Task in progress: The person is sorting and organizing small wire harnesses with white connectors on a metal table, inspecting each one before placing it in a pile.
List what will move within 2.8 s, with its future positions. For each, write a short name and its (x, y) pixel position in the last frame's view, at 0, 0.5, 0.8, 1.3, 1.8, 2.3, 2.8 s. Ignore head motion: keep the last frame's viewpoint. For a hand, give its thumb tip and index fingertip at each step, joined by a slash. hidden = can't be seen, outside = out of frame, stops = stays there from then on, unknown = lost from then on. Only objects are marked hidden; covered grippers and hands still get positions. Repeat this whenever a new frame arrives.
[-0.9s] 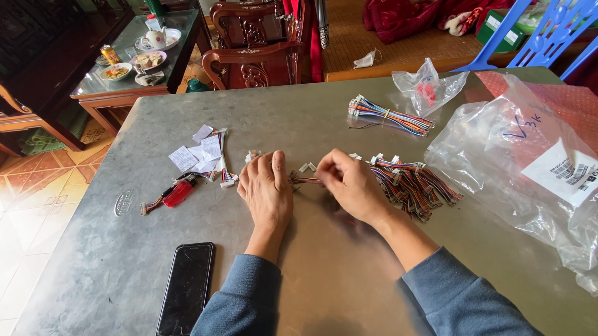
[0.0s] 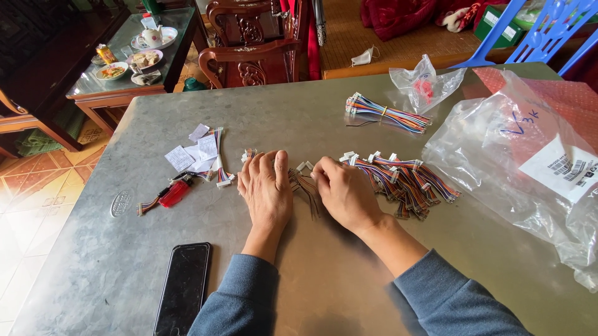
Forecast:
short multicolored wire harness with white connector: (308, 191) (315, 180) (331, 171) (328, 156) (331, 158) (333, 161) (326, 157)
left hand: (283, 151)/(279, 155) (279, 151)/(278, 155) (299, 174)/(305, 146) (321, 175)/(326, 180) (321, 177)/(331, 184) (326, 177)/(335, 184) (317, 172)/(329, 177)
right hand: (317, 175)/(317, 178) (319, 174)/(321, 168) (328, 160)/(328, 157) (314, 164)/(316, 169) (318, 159)/(324, 163) (341, 138)/(340, 148) (323, 157)/(328, 164)

